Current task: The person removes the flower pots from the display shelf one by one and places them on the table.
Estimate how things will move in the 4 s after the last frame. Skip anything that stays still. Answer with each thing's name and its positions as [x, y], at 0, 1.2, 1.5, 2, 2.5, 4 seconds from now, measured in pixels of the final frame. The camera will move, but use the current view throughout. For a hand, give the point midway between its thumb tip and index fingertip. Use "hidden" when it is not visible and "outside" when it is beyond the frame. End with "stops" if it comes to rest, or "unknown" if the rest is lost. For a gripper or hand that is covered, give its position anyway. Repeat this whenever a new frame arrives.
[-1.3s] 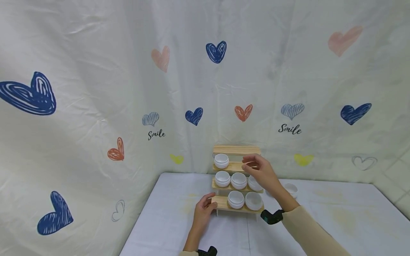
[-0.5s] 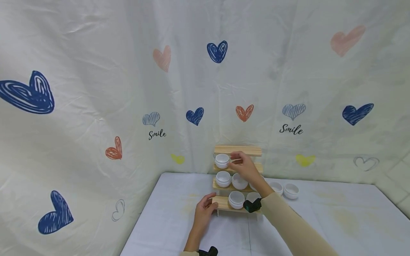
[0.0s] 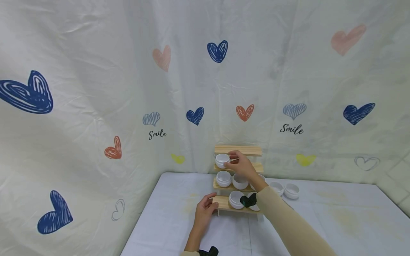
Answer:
small white ceramic flower pot: [222, 161] [222, 160] [223, 160] [227, 157] [231, 157] [241, 163]
right hand: [232, 159] [230, 160] [230, 160] [233, 157] [236, 157] [247, 163]

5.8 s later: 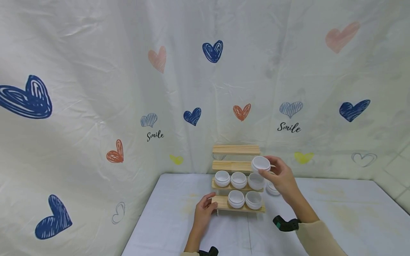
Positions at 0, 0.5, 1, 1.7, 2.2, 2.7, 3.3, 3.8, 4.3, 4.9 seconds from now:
small white ceramic flower pot: [261, 165] [269, 168] [277, 174] [279, 182] [281, 188] [279, 194] [279, 196] [279, 197] stops
right hand: [267, 164] [276, 167] [283, 172] [286, 180] [287, 188] [286, 195] [286, 196] [285, 197] stops

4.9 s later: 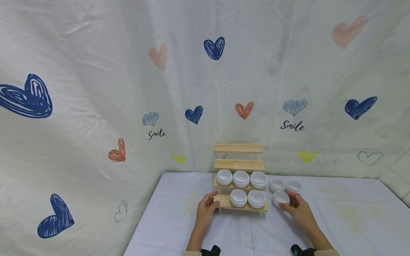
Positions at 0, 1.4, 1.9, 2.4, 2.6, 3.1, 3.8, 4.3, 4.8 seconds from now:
right hand: [288, 199] [289, 198] [290, 197] [295, 197] [296, 193] [286, 187] [272, 180] [265, 177] [264, 177]

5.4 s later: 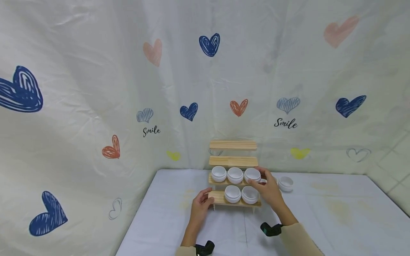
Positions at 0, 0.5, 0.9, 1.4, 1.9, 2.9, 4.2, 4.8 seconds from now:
small white ceramic flower pot: [252, 176] [252, 175] [252, 176] [252, 175] [254, 176] [261, 179] [273, 187] [279, 189]
right hand: [258, 174] [257, 173] [258, 173] [258, 173] [259, 174] [266, 177] [278, 186] [284, 187]

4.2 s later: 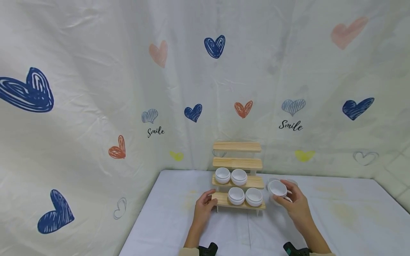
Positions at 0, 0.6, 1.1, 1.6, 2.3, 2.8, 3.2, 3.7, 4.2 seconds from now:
small white ceramic flower pot: [277, 189] [284, 191] [290, 193] [294, 195] [298, 198] stops
right hand: [283, 188] [289, 190] [295, 192] [299, 194] [304, 197] stops

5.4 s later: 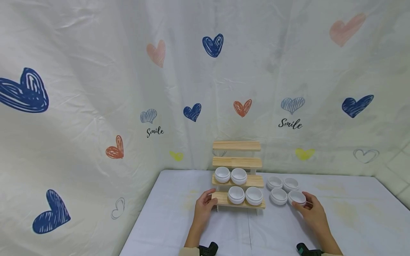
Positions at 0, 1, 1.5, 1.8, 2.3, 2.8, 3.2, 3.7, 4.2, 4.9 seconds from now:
right hand: [305, 198] [294, 187] [268, 186] [259, 180] [251, 175] stops

